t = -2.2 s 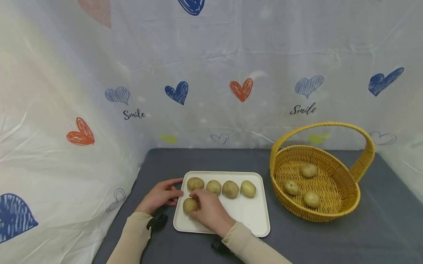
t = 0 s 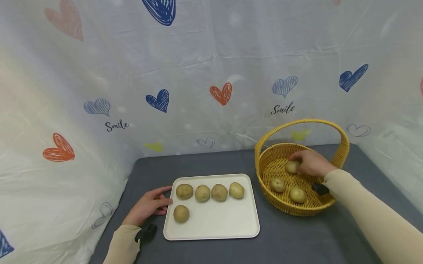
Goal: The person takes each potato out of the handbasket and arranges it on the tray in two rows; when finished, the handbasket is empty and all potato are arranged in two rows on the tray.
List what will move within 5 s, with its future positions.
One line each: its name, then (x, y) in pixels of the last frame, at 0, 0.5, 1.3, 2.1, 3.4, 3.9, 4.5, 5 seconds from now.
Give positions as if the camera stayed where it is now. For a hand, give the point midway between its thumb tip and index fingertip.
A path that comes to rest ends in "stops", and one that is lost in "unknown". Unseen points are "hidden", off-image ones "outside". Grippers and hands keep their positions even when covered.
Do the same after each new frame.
oval tan potato: (293, 167) (293, 167) (261, 180) (206, 207) (200, 212) stops
right hand: (293, 166) (289, 164) (258, 181) (204, 208) (205, 211) (273, 192) (295, 191) (294, 195)

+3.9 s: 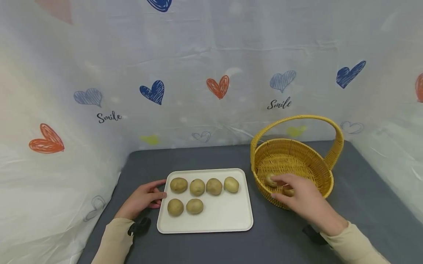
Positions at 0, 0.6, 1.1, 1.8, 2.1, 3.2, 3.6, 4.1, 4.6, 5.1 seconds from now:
pale yellow potato: (289, 191) (289, 191) (291, 189) (291, 188) (291, 185) (223, 195) (216, 203) (216, 204) (214, 205) (211, 205)
right hand: (268, 188) (290, 187) (288, 191) (286, 189) (285, 186) (219, 197) (213, 205) stops

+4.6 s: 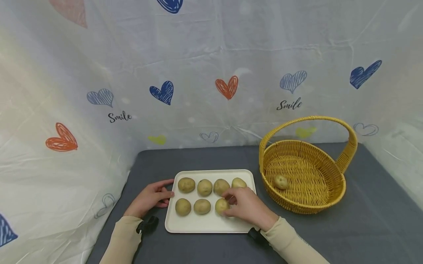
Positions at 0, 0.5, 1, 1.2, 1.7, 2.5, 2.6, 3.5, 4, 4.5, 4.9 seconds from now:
right hand: (221, 207) (219, 206) (217, 206) (220, 207) (221, 207) (228, 202) (234, 198) (280, 177) (277, 182) (278, 181) (279, 175)

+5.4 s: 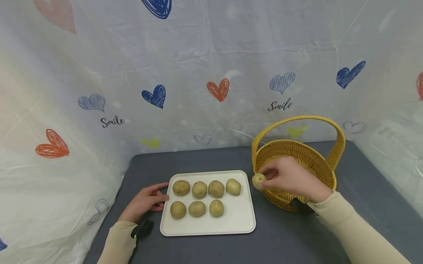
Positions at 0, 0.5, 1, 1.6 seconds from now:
small potato with a dark spot: (259, 181) (237, 202) (236, 204) (232, 206)
right hand: (256, 182) (235, 203) (233, 205) (232, 206)

